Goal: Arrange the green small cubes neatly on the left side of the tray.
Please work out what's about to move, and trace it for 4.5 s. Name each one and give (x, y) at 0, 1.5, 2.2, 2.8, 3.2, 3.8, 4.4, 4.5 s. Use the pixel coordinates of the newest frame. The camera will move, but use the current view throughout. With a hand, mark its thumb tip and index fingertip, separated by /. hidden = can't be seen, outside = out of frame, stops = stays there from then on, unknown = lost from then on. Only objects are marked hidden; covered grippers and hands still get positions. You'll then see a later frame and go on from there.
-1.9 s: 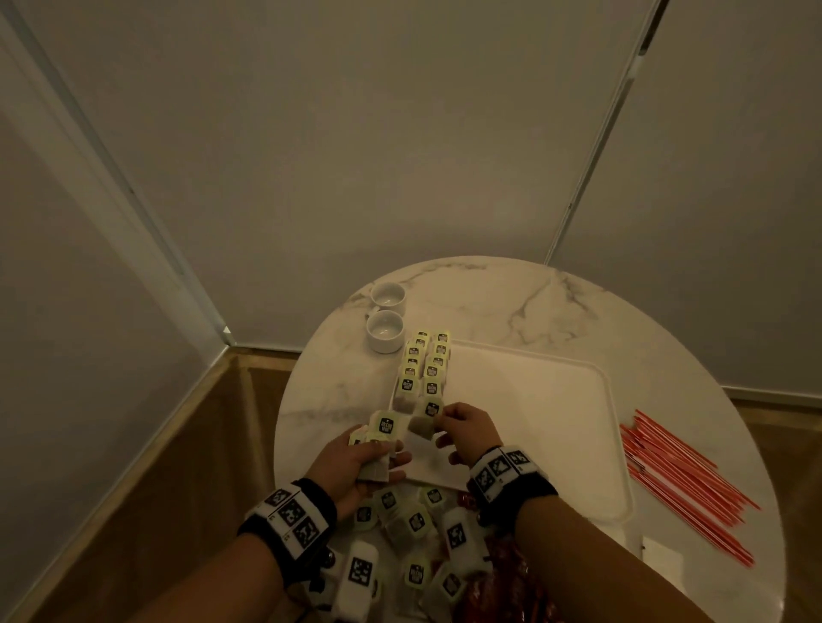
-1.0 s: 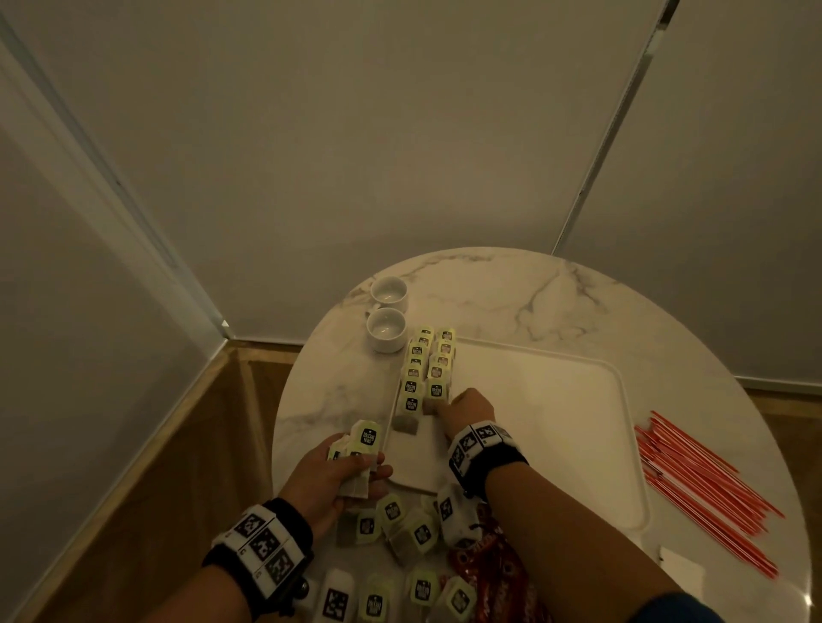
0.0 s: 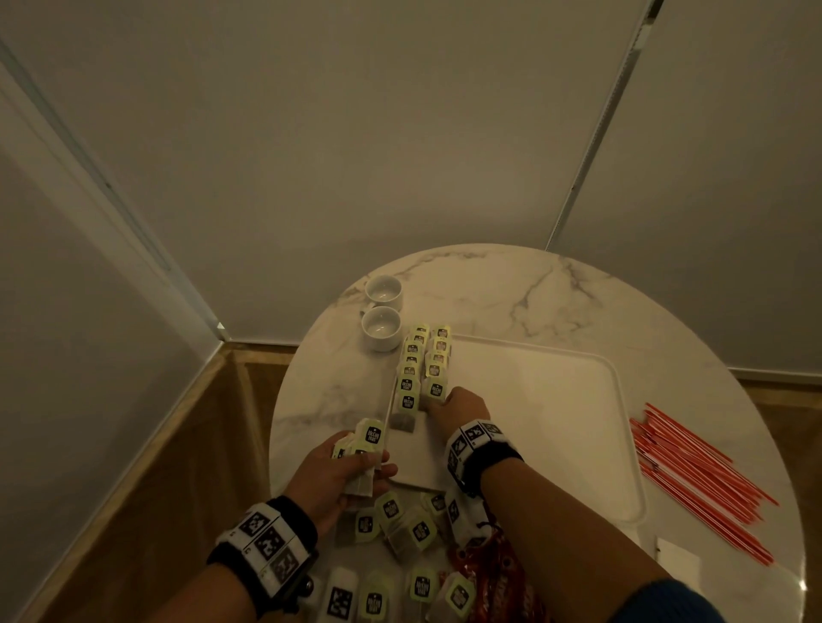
pale green tea bag cube: (371, 435) (431, 405) stops
pale green tea bag cube: hidden (362, 457) (366, 459) (366, 458) (381, 451) (409, 428) (403, 421) (402, 422)
pale green tea bag cube: hidden hidden hidden hidden hidden (382, 469) (360, 469) (360, 468)
pale green tea bag cube: hidden hidden hidden hidden hidden (364, 455) (341, 457) (341, 457)
left hand: (380, 458)/(374, 439) (373, 465)/(380, 442) (376, 467)/(384, 444) (377, 466)/(384, 444) (388, 463)/(381, 407) (379, 477)/(393, 452) (356, 480)/(365, 455) (357, 478)/(366, 454)
right hand: (423, 399)/(437, 406) (432, 407)/(443, 410) (434, 402)/(446, 406) (442, 398)/(448, 380) (389, 430)/(388, 436) (427, 421)/(426, 427) (411, 407)/(412, 408) (411, 408)/(413, 408)

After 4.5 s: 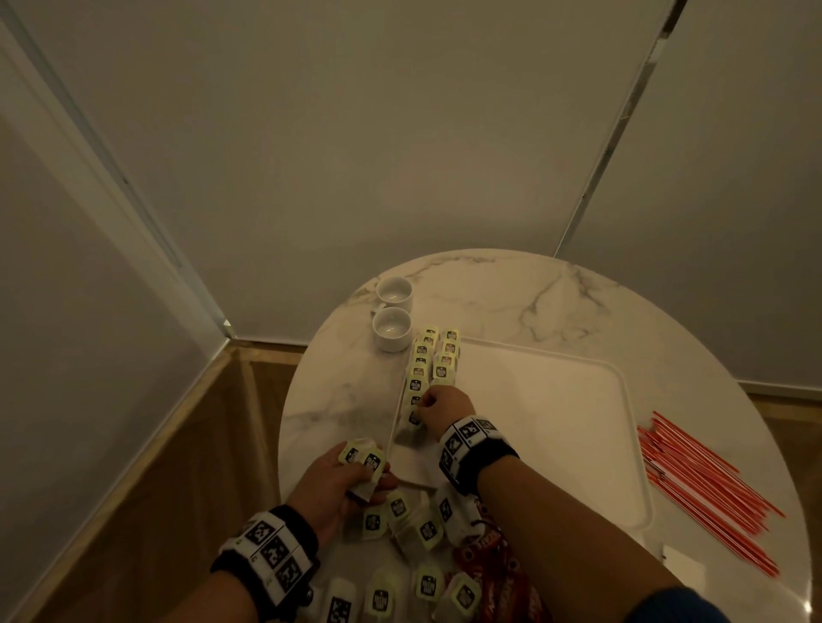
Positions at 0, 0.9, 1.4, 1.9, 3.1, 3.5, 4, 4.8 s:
pale green tea bag cube: (370, 466) (401, 450) (443, 427) (439, 428) hidden hidden hidden (437, 422)
pale green tea bag cube: (351, 455) (389, 437) (384, 446) (385, 452) (405, 444) (406, 452) (402, 444) (412, 449)
left hand: (366, 476)/(375, 452) (383, 440)/(393, 436) (380, 446)/(385, 444) (380, 454)/(384, 447) (394, 457)/(397, 439) (393, 447)/(405, 446) (388, 440)/(398, 446) (391, 445)/(397, 432)
right hand: (420, 408)/(421, 409) (404, 449)/(409, 450) (450, 426)/(445, 421) (445, 424)/(452, 414) (421, 439)/(420, 438) (418, 437)/(410, 439) (415, 444)/(417, 436) (417, 446)/(421, 443)

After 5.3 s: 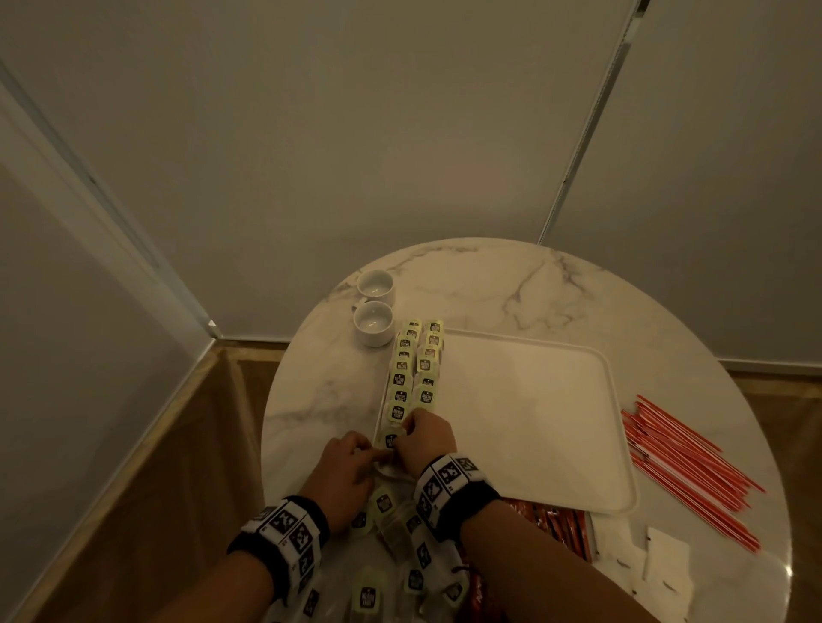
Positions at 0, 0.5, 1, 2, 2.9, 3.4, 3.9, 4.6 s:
pale green tea bag cube: hidden hidden hidden (387, 506) (424, 433) stops
pale green tea bag cube: hidden hidden hidden hidden (355, 451) (368, 460) (381, 446) (392, 432)
left hand: (366, 468)/(392, 445) (371, 472)/(393, 446) (375, 471)/(391, 450) (385, 526)/(379, 474) (362, 465)/(377, 470) (360, 474)/(376, 471) (379, 461)/(377, 458) (387, 478)/(398, 444)
right hand: (404, 430)/(404, 428) (403, 427)/(411, 421) (402, 425)/(407, 422) (404, 527)/(406, 518) (428, 447)/(431, 452) (419, 449)/(426, 454) (401, 453)/(405, 460) (401, 481)/(402, 440)

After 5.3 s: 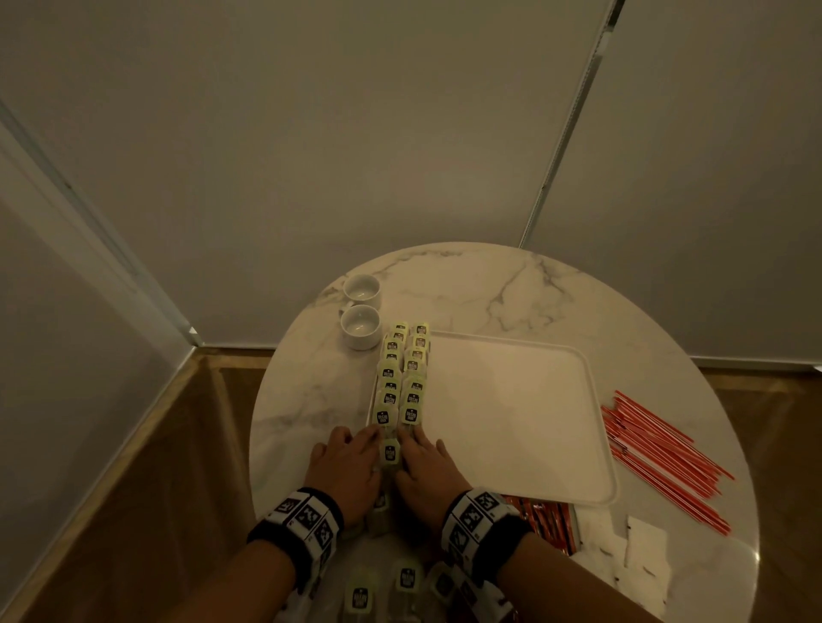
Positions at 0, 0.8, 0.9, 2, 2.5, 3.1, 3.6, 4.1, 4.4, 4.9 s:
pale green tea bag cube: (425, 503) (425, 503) (425, 503) (425, 503) (425, 503) (425, 503) (425, 503) (425, 503) (422, 502) (415, 484)
left hand: (380, 461)/(384, 426) (365, 487)/(382, 448) (366, 491)/(384, 450) (381, 452)/(388, 413) (375, 456)/(388, 420) (374, 462)/(391, 434) (374, 463)/(390, 435) (360, 469)/(363, 453) (353, 530)/(349, 483) (344, 519)/(339, 519)
right hand: (397, 465)/(393, 426) (386, 441)/(395, 442) (394, 433)/(401, 430) (411, 420)/(401, 385) (404, 378)/(396, 344) (404, 376)/(393, 341) (397, 379)/(392, 349) (414, 435)/(403, 434) (427, 504)/(430, 485) (422, 489)/(423, 479)

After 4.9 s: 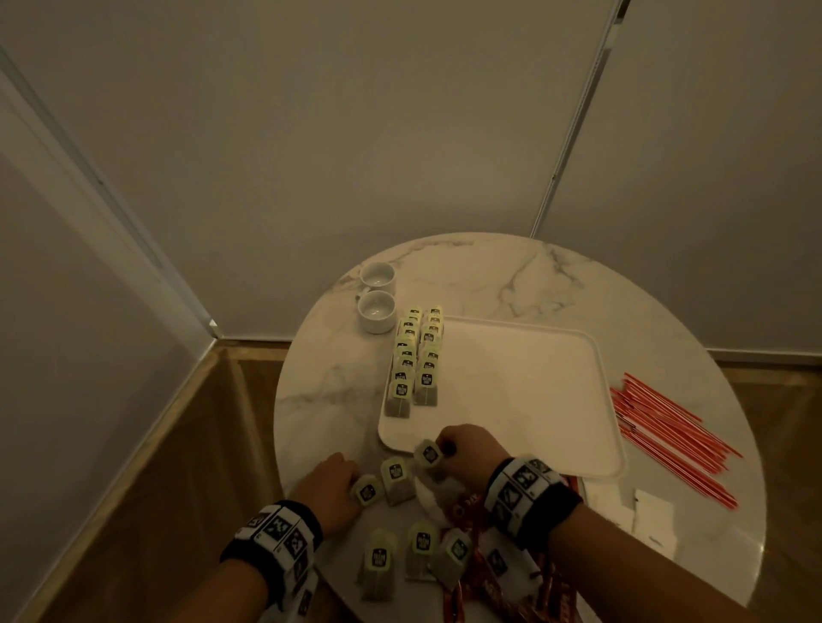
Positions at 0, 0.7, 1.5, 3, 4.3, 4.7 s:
pale green tea bag cube: (430, 456) (427, 398) (424, 398) stops
pale green tea bag cube: (367, 492) (377, 426) (397, 409) (402, 374) stops
pale green tea bag cube: (397, 478) (397, 478) (397, 478) hidden (396, 409) (400, 393)
left hand: (363, 487)/(359, 488) (367, 427)/(375, 432) (383, 413)/(383, 409) (393, 481)/(389, 463) (393, 402)/(407, 387) (401, 426)/(403, 410)
right hand: (437, 460)/(437, 452) (427, 406)/(433, 405) (433, 393)/(448, 388) (431, 414)/(440, 417) (419, 420)/(441, 411) (421, 426)/(423, 410)

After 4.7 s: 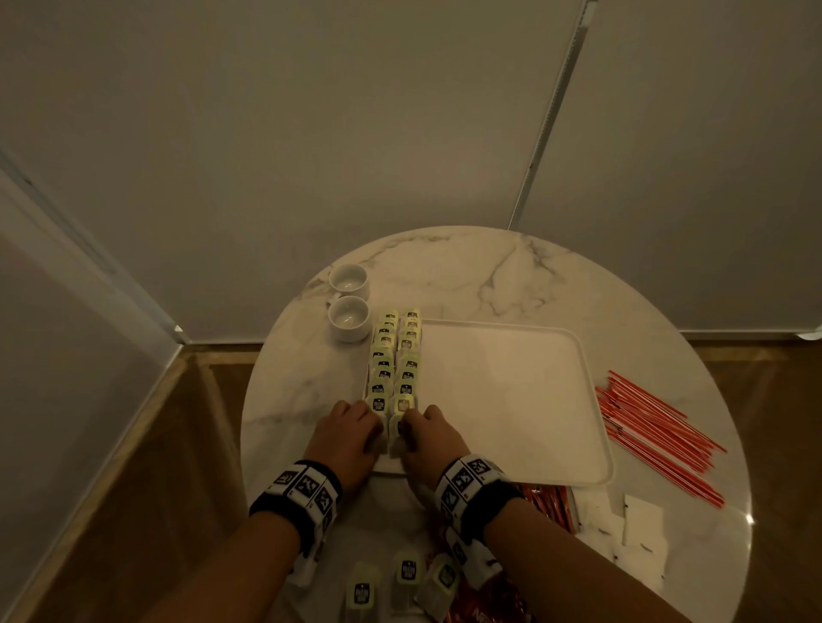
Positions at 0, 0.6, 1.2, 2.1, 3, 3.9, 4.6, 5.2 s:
pale green tea bag cube: (361, 593) (361, 593) (361, 593) (361, 593) (371, 560) (376, 425) stops
pale green tea bag cube: (441, 583) (441, 583) (441, 583) (441, 583) (444, 563) (404, 437) (402, 419) (402, 416)
left hand: (380, 443)/(381, 425) (375, 442)/(375, 425) (370, 438)/(371, 411) (381, 443)/(387, 378) (370, 592)/(365, 557) (373, 437)/(367, 429) (376, 445)/(379, 421) (381, 445)/(383, 411)
right hand: (401, 443)/(403, 425) (399, 439)/(406, 410) (392, 442)/(406, 412) (385, 441)/(416, 403) (431, 577)/(439, 531) (392, 446)/(412, 429) (393, 449)/(395, 436) (398, 442)/(397, 425)

